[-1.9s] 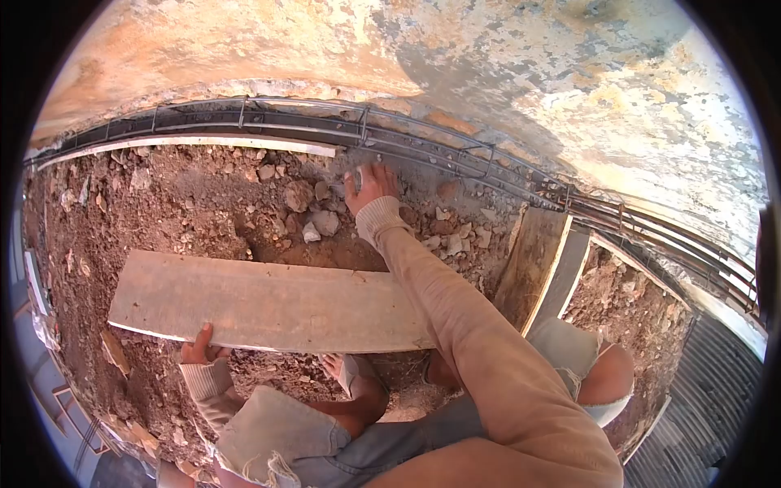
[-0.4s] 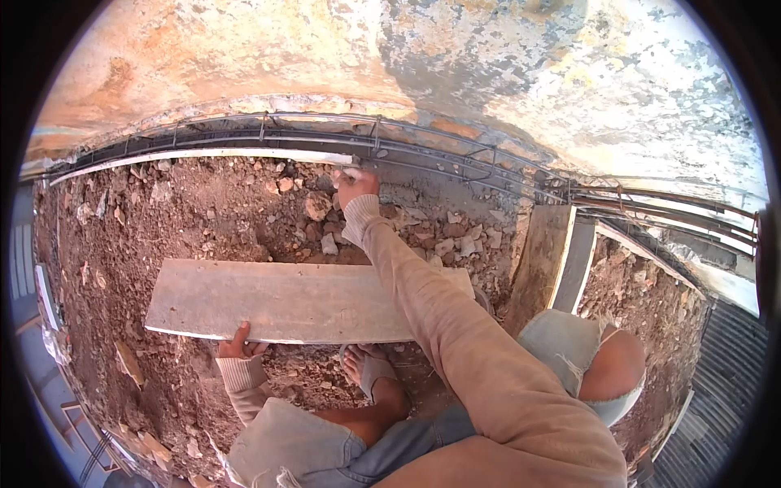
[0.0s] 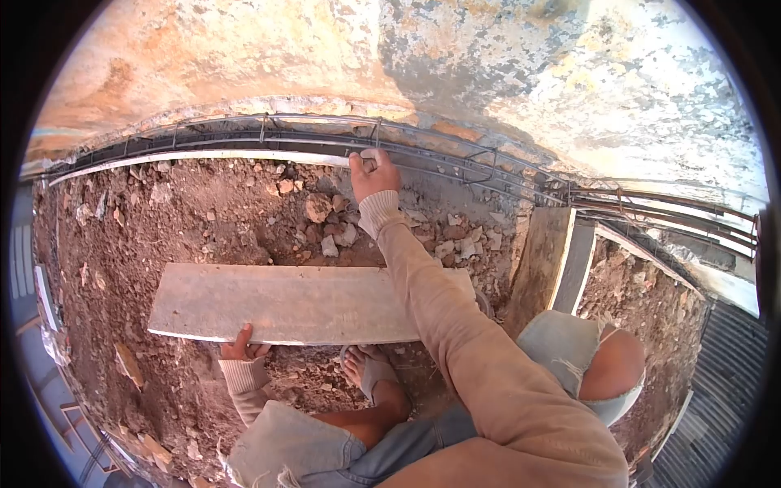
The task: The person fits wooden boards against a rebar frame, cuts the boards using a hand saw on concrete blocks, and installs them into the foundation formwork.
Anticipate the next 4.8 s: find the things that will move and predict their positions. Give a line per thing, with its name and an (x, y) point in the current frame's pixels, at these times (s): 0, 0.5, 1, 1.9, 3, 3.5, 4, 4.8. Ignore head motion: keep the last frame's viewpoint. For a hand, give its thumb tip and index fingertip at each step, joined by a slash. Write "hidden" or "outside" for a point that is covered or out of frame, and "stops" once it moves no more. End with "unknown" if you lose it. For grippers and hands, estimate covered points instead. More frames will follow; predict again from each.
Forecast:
wide wooden board: (307, 304) (322, 299) (340, 282) (400, 181) (407, 177) (389, 179) (384, 176) (380, 178)
small pale stone: (369, 162) (364, 106) hidden hidden hidden hidden hidden hidden
left hand: (246, 327)/(241, 322) (247, 324)/(247, 318) (249, 308)/(238, 294) (267, 188)/(199, 172) (301, 173)/(293, 157) (294, 179)/(292, 165) stops
right hand: (351, 155)/(363, 158) (347, 109)/(353, 115) (333, 330)/(334, 288) (447, 200)/(439, 180) (435, 193)/(448, 173) (368, 148)/(368, 151) (356, 166)/(365, 168) (355, 166)/(369, 162)

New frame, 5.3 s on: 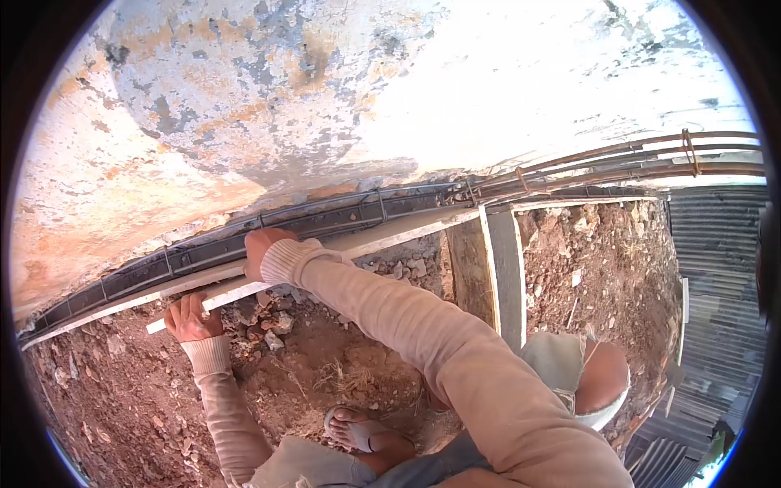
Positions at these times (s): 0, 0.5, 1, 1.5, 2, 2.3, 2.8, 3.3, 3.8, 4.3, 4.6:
wide wooden board: (330, 253) (286, 298) (381, 274) (393, 240) (435, 225) (441, 216) (439, 213) (433, 213) (427, 213) (429, 216) (434, 216)
left hand: (211, 311)/(201, 293) (189, 340)/(176, 334) (305, 292)/(288, 265) (307, 262)/(298, 239) (306, 251)/(294, 225) (303, 247)/(293, 220) (301, 247)/(291, 220) (301, 248)/(289, 222) (303, 252)/(292, 220) (282, 260)/(263, 233) (280, 260)/(264, 238)
right hand: (251, 270)/(264, 258) (379, 285)/(360, 267) (530, 271)/(531, 250) (495, 234)/(492, 216) (514, 216)/(516, 182) (514, 234)/(520, 223) (501, 232)/(502, 227) (495, 227)/(496, 225) (487, 229)/(488, 221) (477, 235)/(494, 233) (477, 234)/(493, 232)

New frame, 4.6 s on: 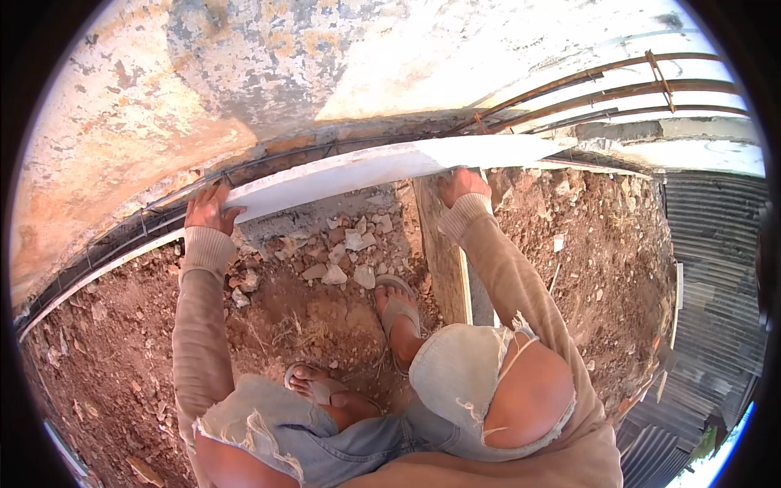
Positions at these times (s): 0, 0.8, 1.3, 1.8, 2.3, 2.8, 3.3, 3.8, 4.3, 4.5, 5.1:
wide wooden board: (388, 162) (360, 166) (341, 182) (326, 185) (337, 177) (328, 192) (319, 240) (350, 222) (357, 200) (330, 215) (290, 225)
left hand: (238, 211)/(223, 189) (207, 220)/(197, 198) (210, 223)/(201, 204) (210, 220)/(201, 205) (212, 221)/(203, 203) (203, 247)/(193, 228) (160, 312)/(150, 296) (162, 302)/(157, 291) (207, 242)/(206, 235) (183, 257)/(177, 249) (174, 251)/(185, 242)
right hand: (439, 183)/(457, 183) (448, 177)/(465, 169) (446, 179)/(463, 178) (425, 181)/(436, 142) (431, 174)/(445, 134) (458, 189)/(457, 168) (399, 245)/(392, 227) (412, 236)/(410, 223) (434, 207)/(427, 189) (422, 216)/(418, 193) (327, 234)/(323, 221)

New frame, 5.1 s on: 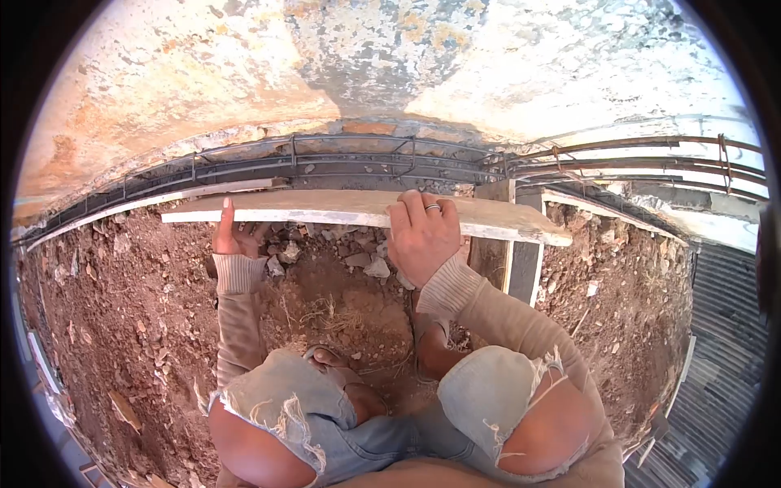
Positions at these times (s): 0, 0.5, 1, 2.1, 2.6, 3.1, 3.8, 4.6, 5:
wide wooden board: (360, 209) (372, 199) (346, 191) (331, 187) (337, 185) (340, 184) (326, 188) (308, 217) (333, 212)
left hand: (226, 204)/(237, 197) (209, 197)/(212, 198) (235, 186)/(235, 192) (237, 192)/(234, 192) (236, 190)/(236, 187) (233, 187)/(238, 191) (238, 185)/(240, 193) (220, 222)/(225, 219) (268, 203)/(260, 206)
right hand: (398, 227)/(399, 214) (377, 214)/(380, 201) (393, 201)/(391, 186) (397, 199)/(393, 186) (396, 196)/(393, 186) (395, 196)/(392, 185) (393, 204)/(391, 183) (414, 242)/(408, 224) (424, 239)/(418, 218)

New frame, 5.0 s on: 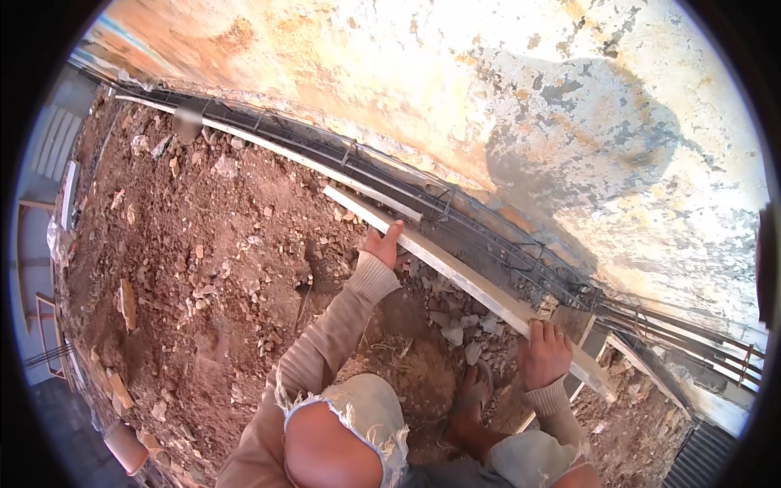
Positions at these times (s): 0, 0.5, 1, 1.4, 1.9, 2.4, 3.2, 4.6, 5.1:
wide wooden board: (470, 281) (463, 270) (469, 267) (463, 270) (452, 261) (461, 265) (460, 284) (479, 285) (421, 432)
left hand: (413, 236)/(400, 231) (408, 242)/(393, 236) (410, 213)/(404, 219) (397, 223)/(388, 231) (386, 213)/(381, 215) (384, 208)/(384, 218) (373, 231)/(372, 238) (353, 239)/(348, 234) unknown
right hand: (528, 340)/(535, 323) (535, 338)/(541, 316) (535, 326)/(543, 305) (528, 333)/(534, 315) (522, 326)/(527, 307) (526, 324)/(529, 306) (517, 337)/(520, 321) (548, 341)/(555, 319) (655, 459)/(670, 425)

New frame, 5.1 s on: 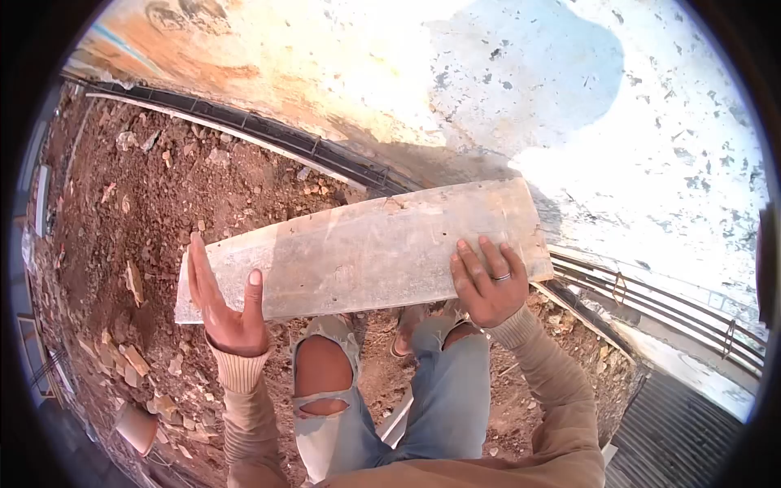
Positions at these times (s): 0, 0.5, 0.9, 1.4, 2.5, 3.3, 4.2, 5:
wide wooden board: (366, 254) hidden hidden hidden hidden outside outside hidden

